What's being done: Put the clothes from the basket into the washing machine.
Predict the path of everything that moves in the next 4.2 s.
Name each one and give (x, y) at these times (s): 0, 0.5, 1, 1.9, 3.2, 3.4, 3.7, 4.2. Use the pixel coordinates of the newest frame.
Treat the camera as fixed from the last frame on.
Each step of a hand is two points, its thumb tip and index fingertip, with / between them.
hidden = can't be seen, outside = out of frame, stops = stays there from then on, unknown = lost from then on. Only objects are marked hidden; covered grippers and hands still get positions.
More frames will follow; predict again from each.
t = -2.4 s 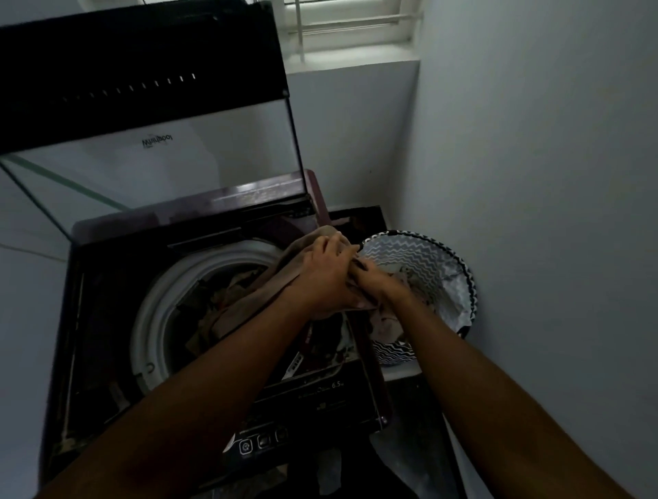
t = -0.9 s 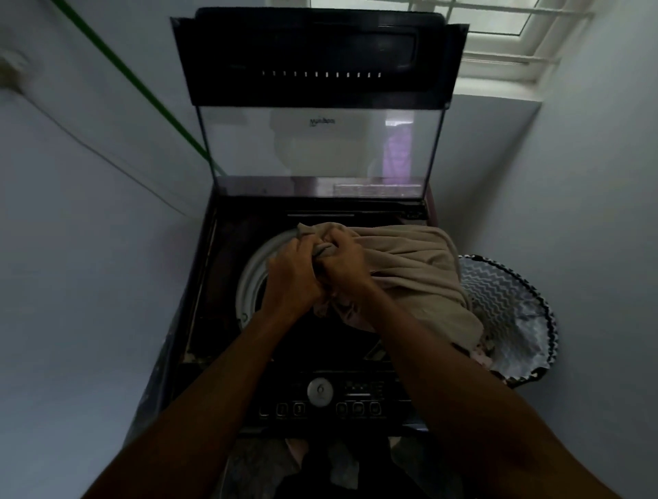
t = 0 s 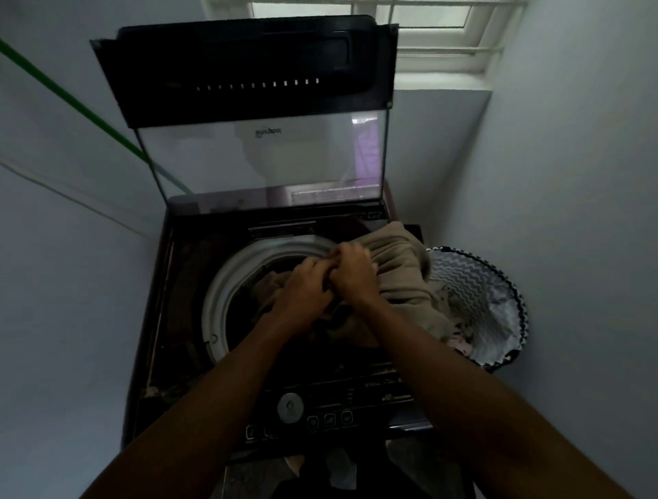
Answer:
brown cloth: (386, 278) (347, 276) (341, 272) (368, 275) (362, 287) (354, 286) (351, 284) (364, 278)
left hand: (338, 288)/(335, 263) (416, 301)/(414, 243) (411, 296)/(408, 231) (303, 273)/(279, 242) (396, 312)/(396, 240) (401, 315)/(405, 240) (399, 314)/(403, 239) (403, 306)/(385, 233)
right hand: (332, 268)/(334, 259) (409, 254)/(422, 244) (407, 254)/(417, 246) (286, 272)/(286, 262) (385, 269)/(415, 232) (397, 263)/(417, 230) (396, 254)/(413, 234) (392, 247)/(387, 241)

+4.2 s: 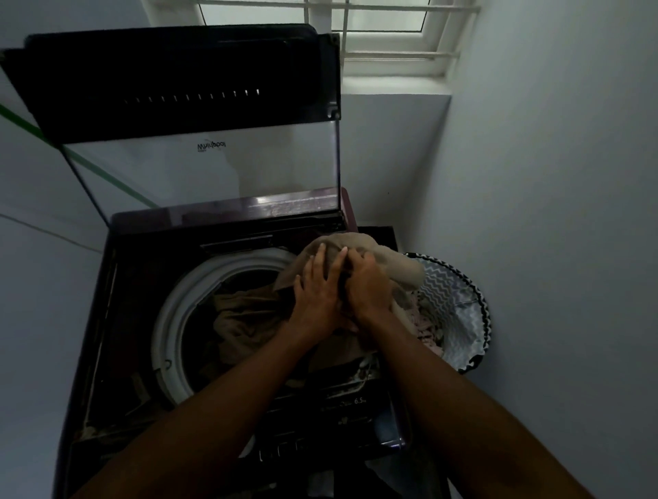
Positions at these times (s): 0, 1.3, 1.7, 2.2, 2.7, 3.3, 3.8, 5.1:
brown cloth: (324, 293) (225, 339) (227, 327) (254, 366) stops
pink striped garment: (428, 331) (428, 331) (428, 331) (428, 331) (428, 331) (428, 331) (416, 314) (438, 279)
left hand: (361, 323)/(340, 249) (248, 349)/(239, 310) (241, 356)/(243, 335) (254, 313)/(256, 290) (331, 286)/(339, 262) (417, 299)/(422, 280) (415, 309)/(411, 292) (438, 285)/(428, 275)
right hand: (350, 262)/(345, 255) (233, 340)/(245, 312) (221, 355)/(246, 326) (254, 311)/(260, 311) (348, 270)/(350, 267) (432, 292)/(431, 289) (416, 314)/(421, 307) (451, 268)/(443, 263)

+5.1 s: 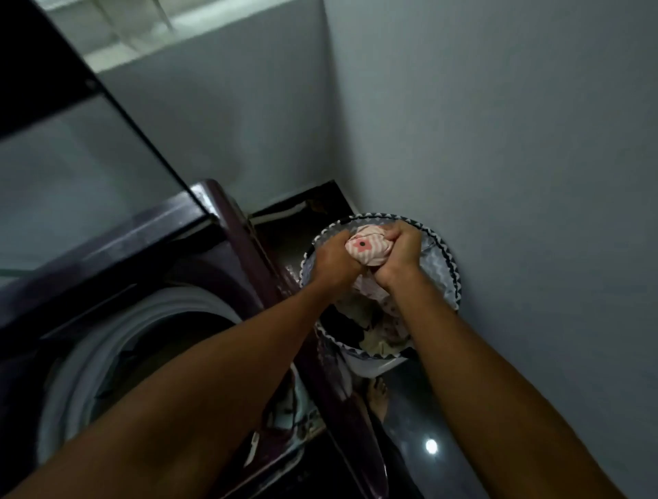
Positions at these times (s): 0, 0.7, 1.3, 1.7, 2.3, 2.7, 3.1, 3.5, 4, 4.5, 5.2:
pink striped garment: (370, 252) (289, 249) (209, 328) (241, 325) (148, 381) (188, 350) (192, 350) (172, 360) (137, 365) (167, 363) (186, 346)
left hand: (375, 258)/(360, 249) (268, 254)/(244, 257) (114, 365)/(101, 337) (168, 406)/(141, 365) (247, 347)/(230, 302) (278, 335)/(278, 298) (277, 341)/(272, 298) (236, 334)/(200, 286) (154, 385)/(88, 345) (147, 400)/(142, 370) (166, 393)/(161, 359)
right hand: (379, 236)/(370, 230) (271, 293)/(282, 280) (167, 370)/(189, 364) (162, 388)/(161, 388) (231, 309)/(226, 293) (261, 299)/(284, 269) (249, 290)/(281, 292) (203, 297)/(227, 298) (120, 362)/(129, 362) (152, 380)/(160, 352) (182, 372)/(199, 354)

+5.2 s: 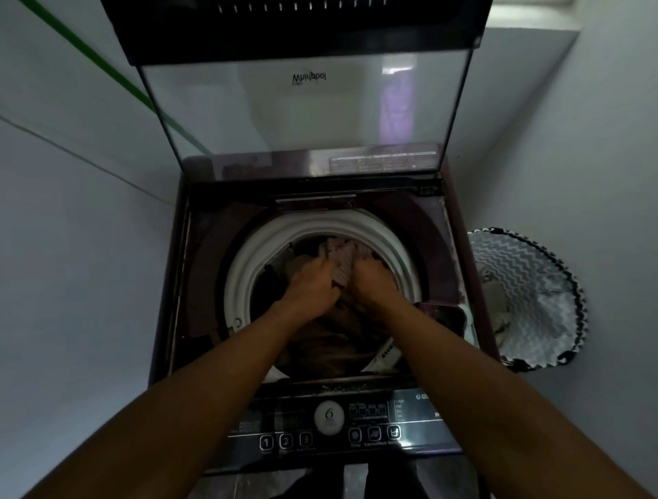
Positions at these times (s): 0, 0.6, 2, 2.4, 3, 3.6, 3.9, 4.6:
cream floral sheet: (496, 309) (496, 309) (489, 304) (470, 304) (486, 305) (479, 303) (490, 308) (542, 311)
left hand: (338, 286)/(337, 261) (396, 253)/(400, 238) (483, 275)/(476, 258) (471, 282)/(465, 265) (481, 286)/(470, 264) (471, 283)/(463, 264) (499, 280)/(484, 267) (572, 271)/(568, 271)
right hand: (344, 278)/(354, 272) (412, 241)/(413, 241) (492, 277)/(489, 278) (469, 268)/(461, 268) (494, 274)/(490, 271) (472, 266)/(464, 272) (509, 267)/(499, 270) (608, 235)/(593, 256)

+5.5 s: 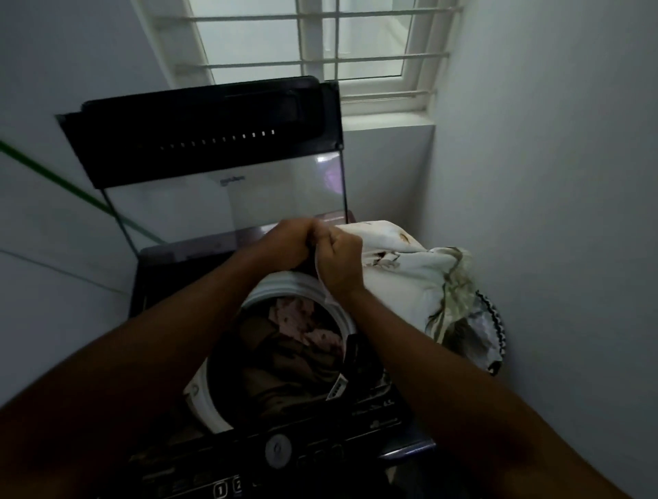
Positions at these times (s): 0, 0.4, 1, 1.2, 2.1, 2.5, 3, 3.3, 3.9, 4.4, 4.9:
cream floral sheet: (406, 276) (393, 282) (407, 284) (403, 278) (392, 291) (373, 298) (339, 293) (343, 302) (352, 307) (355, 297) (349, 299)
left hand: (314, 245)/(322, 236) (302, 262)/(320, 251) (371, 294)/(381, 269) (383, 277)/(378, 265) (374, 279)/(378, 266) (355, 290)/(353, 288) (277, 268)/(272, 273) (272, 288)/(281, 282) (331, 274)/(332, 261) (387, 313)/(390, 267) (390, 299)/(377, 257)
right hand: (322, 223)/(316, 247) (311, 279)/(306, 290) (379, 288)/(363, 285) unknown

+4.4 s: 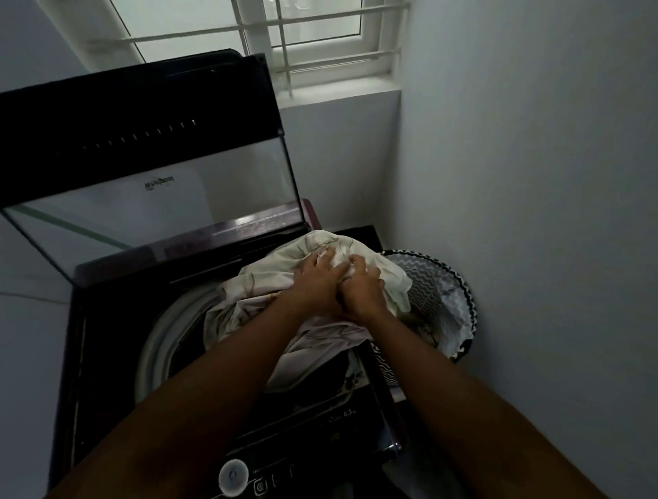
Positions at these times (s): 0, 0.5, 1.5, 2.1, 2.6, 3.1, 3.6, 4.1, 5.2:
cream floral sheet: (314, 298) (305, 303) (266, 320) (273, 322) (276, 315) (270, 312) (263, 321) (278, 323) (254, 319)
left hand: (348, 313)/(349, 261) (348, 299)/(333, 253) (210, 387)/(207, 339) (265, 311)/(259, 285) (338, 320)/(328, 265) (296, 300)/(277, 249) (212, 358)/(184, 311) (204, 356)/(196, 323) (268, 307)/(260, 266)
right hand: (337, 281)/(350, 259) (333, 275)/(334, 267) (193, 354)/(196, 353) (265, 295)/(268, 286) (323, 276)/(347, 264) (275, 261)/(282, 259) (176, 334)/(178, 330) (189, 354)/(193, 341) (258, 278)/(258, 286)

